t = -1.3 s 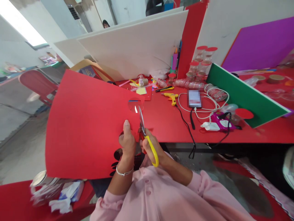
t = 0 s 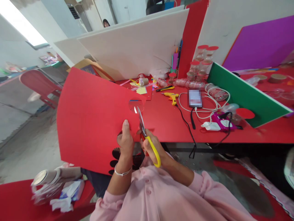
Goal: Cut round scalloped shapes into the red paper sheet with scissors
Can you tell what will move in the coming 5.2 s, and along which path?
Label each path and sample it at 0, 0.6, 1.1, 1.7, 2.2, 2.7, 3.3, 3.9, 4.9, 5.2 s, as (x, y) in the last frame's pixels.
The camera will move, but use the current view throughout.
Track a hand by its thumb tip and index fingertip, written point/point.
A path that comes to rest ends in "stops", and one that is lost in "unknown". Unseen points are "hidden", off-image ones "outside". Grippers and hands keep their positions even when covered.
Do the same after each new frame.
large red paper sheet: (94, 122) (97, 119) (99, 121) (104, 121) (105, 121) (106, 120) (107, 119) (109, 117) (113, 113) (114, 113)
right hand: (144, 141)/(136, 135) (143, 140)/(136, 132) (144, 141)/(136, 134) (146, 141)/(137, 136) (146, 142)/(136, 136) (146, 142)/(136, 136) (145, 142)/(136, 138) (144, 142)/(136, 139) (144, 145)/(139, 142) (144, 145)/(140, 143)

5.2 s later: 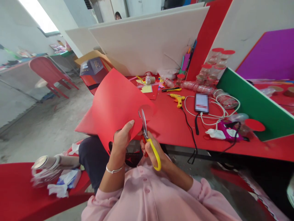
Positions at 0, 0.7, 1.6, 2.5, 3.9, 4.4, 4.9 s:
large red paper sheet: (118, 108) (120, 107) (121, 108) (122, 106) (123, 108) stops
left hand: (133, 119)/(131, 120) (133, 119)/(130, 118) (134, 119)/(130, 115) (133, 119)/(129, 114) (133, 121)/(129, 121) stops

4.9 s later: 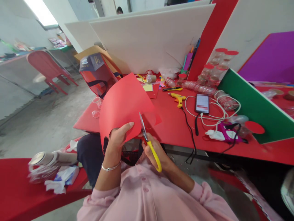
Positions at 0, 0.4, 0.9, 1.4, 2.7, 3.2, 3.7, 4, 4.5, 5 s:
large red paper sheet: (126, 107) (127, 108) (126, 113) (127, 109) (133, 112) stops
scissors with yellow and red handles: (147, 140) (147, 141) (146, 139) (140, 139) (147, 136) (146, 137) stops
left hand: (135, 121)/(131, 120) (134, 122)/(131, 122) (112, 116)/(125, 119) (131, 126)/(129, 128) (139, 123)/(138, 131) (139, 125)/(138, 132) (138, 125)/(137, 132) (138, 125)/(137, 133) (138, 125)/(137, 133) (134, 121)/(134, 128)
right hand: (143, 146)/(139, 141) (143, 147)/(138, 140) (150, 136)/(137, 138) (139, 139)/(133, 144) (144, 137)/(137, 133) (144, 138)/(135, 136) (144, 138)/(136, 139) (144, 139)/(137, 141) (143, 139)/(137, 142) (142, 138)/(135, 138)

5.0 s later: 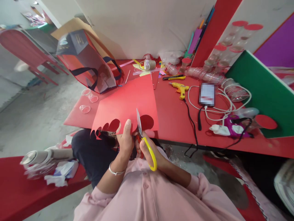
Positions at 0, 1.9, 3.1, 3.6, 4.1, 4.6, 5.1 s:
left hand: (129, 119)/(130, 125) (128, 119)/(129, 124) (128, 119)/(126, 126) (128, 120)/(127, 126) (128, 120)/(127, 125) (128, 120)/(127, 123) (125, 122)/(124, 122)
right hand: (140, 139)/(132, 137) (140, 143)/(132, 139) (141, 145)/(132, 142) (142, 145)/(131, 143) (141, 146)/(131, 144) (142, 146)/(132, 145) (139, 140)/(136, 155)

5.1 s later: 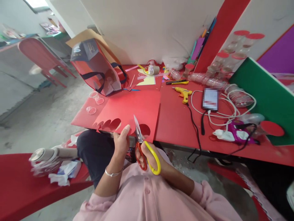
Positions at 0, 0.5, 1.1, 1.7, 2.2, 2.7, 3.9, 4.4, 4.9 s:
large red paper sheet: (131, 112) (125, 116) (124, 113) (125, 113) (124, 112) (124, 113) stops
scissors with yellow and red handles: (142, 141) (139, 144) (138, 146) (150, 146) (150, 147) (150, 149) (141, 140) (139, 139) (138, 140)
left hand: (129, 124)/(128, 124) (130, 125)/(131, 131) (132, 128)/(132, 132) (133, 128)/(131, 133) (133, 127)/(132, 132) (133, 127)/(129, 133) (133, 128)/(132, 131) (133, 129)/(131, 132) (133, 129)/(131, 133)
right hand: (142, 142)/(139, 157) (140, 146)/(139, 160) (135, 147)/(135, 161) (145, 148)/(142, 145) (148, 143)/(144, 151) (148, 148)/(147, 157) (140, 135)/(139, 150) (138, 134)/(138, 150) (139, 135)/(137, 153)

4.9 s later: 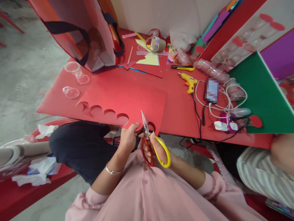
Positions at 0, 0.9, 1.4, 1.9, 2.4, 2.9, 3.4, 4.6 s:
large red paper sheet: (125, 103) (126, 103) (128, 103) (137, 97) (150, 99) (160, 104) (165, 109) (169, 112)
scissors with yellow and red handles: (148, 135) (148, 134) (148, 135) (151, 136) (156, 142) (163, 150) (163, 154) (162, 153)
left hand: (140, 122)/(136, 126) (140, 121)/(136, 127) (137, 118)/(132, 125) (137, 114)/(132, 121) (142, 118)/(136, 124) (148, 125)/(143, 124) (150, 129)/(143, 127) (153, 135)/(142, 136)
right hand: (152, 131)/(145, 148) (149, 133)/(141, 140) (152, 135)/(140, 139) (156, 141)/(138, 137) (162, 151)/(141, 142) (171, 166)/(146, 148) (174, 174)/(146, 151) (171, 172)/(144, 150)

